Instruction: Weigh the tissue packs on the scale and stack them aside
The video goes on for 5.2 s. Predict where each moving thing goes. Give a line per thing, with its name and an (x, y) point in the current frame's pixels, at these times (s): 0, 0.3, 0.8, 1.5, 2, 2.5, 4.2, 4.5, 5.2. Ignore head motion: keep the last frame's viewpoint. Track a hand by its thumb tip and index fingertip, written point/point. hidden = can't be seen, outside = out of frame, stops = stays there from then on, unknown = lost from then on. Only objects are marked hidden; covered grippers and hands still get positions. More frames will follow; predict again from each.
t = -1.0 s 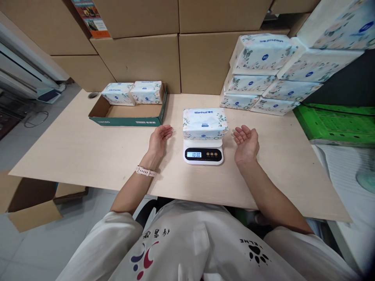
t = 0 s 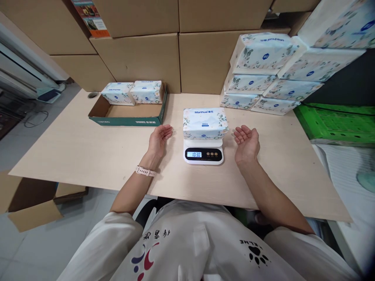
white floral tissue pack: (205, 123) (205, 123) (205, 123) (205, 123) (205, 123) (198, 107) (111, 106) stops
white floral tissue pack: (262, 54) (262, 54) (262, 54) (262, 54) (262, 54) (262, 54) (262, 54) (262, 54) (252, 52)
left hand: (163, 125)/(169, 127) (163, 125)/(169, 127) (163, 125)/(168, 127) (166, 125)/(172, 127) (177, 129)/(182, 127) (174, 132)/(174, 109) (186, 56)/(189, 60) (232, 46)/(228, 53) (227, 35)/(227, 51)
right hand: (256, 127)/(241, 127) (255, 127)/(242, 129) (256, 126)/(241, 130) (255, 126)/(241, 130) (247, 126)/(231, 128) (221, 124)/(216, 113) (276, 75)/(269, 77) (262, 71)/(261, 66) (266, 62)/(272, 53)

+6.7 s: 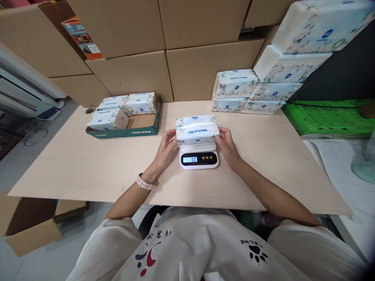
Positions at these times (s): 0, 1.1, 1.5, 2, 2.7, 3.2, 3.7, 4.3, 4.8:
left hand: (177, 139)/(177, 132) (159, 135)/(165, 136) (160, 136)/(164, 136) (159, 136)/(164, 136) (159, 136)/(164, 136) (159, 136)/(164, 136) (159, 136)/(164, 136) (159, 137)/(164, 136) (161, 136)/(168, 135)
right hand: (216, 135)/(215, 130) (241, 128)/(228, 133) (244, 127)/(229, 133) (249, 127)/(229, 133) (249, 127)/(230, 133) (250, 127)/(230, 133) (248, 127)/(230, 133) (247, 127)/(230, 133) (244, 128)/(227, 134)

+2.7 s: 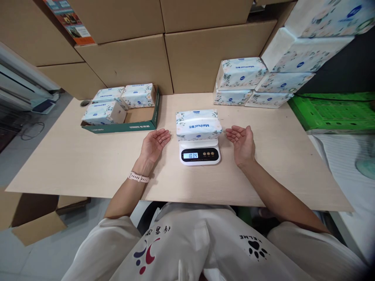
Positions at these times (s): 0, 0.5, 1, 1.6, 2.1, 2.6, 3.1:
left hand: (158, 131)/(163, 131) (158, 131)/(163, 131) (157, 131)/(163, 131) (158, 132)/(163, 131) (160, 131)/(168, 131) (168, 132)/(174, 131) (176, 136)/(178, 128)
right hand: (254, 122)/(232, 128) (254, 121)/(233, 128) (252, 122)/(233, 128) (252, 122)/(233, 128) (249, 123)/(229, 129) (243, 125)/(223, 128) (234, 125)/(221, 126)

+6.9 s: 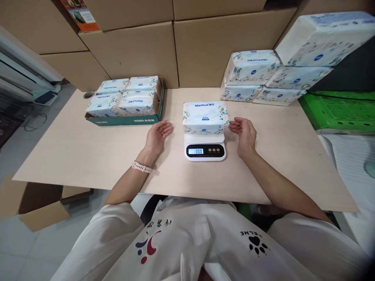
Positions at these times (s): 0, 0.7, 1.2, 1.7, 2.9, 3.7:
left hand: (163, 122)/(167, 123) (166, 125)/(168, 123) (166, 125)/(168, 123) (166, 125)/(168, 123) (169, 120)/(174, 124) (166, 122)/(172, 123)
right hand: (245, 116)/(235, 120) (236, 123)/(235, 125) (236, 122)/(235, 125) (240, 120)/(237, 126) (253, 119)/(235, 126) (253, 120)/(234, 124)

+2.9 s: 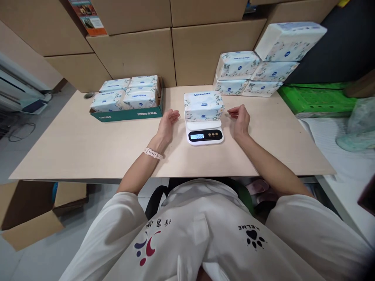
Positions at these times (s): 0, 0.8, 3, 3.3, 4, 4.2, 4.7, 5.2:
white floral tissue pack: (289, 41) (289, 41) hidden (308, 8) (206, 105) (207, 107) stops

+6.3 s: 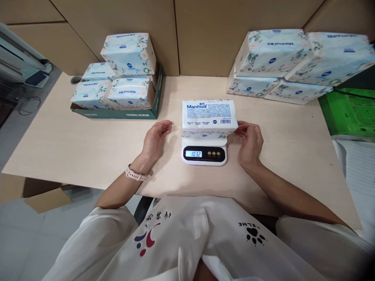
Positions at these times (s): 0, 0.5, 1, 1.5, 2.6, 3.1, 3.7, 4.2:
white floral tissue pack: (209, 118) (209, 118) (209, 118) (199, 95) hidden (80, 55) stops
white floral tissue pack: (271, 53) (271, 53) (271, 53) (271, 53) (271, 53) (271, 53) (252, 52) (220, 91)
left hand: (162, 123)/(169, 123) (163, 123)/(169, 123) (170, 126)/(176, 122) (176, 120)/(176, 95) unknown
right hand: (250, 125)/(238, 128) (251, 125)/(238, 130) (252, 127)/(237, 128) (223, 112)/(225, 98) (193, 108)/(188, 96) (279, 64)/(278, 67) (276, 52)/(271, 52) (244, 125)/(245, 103)

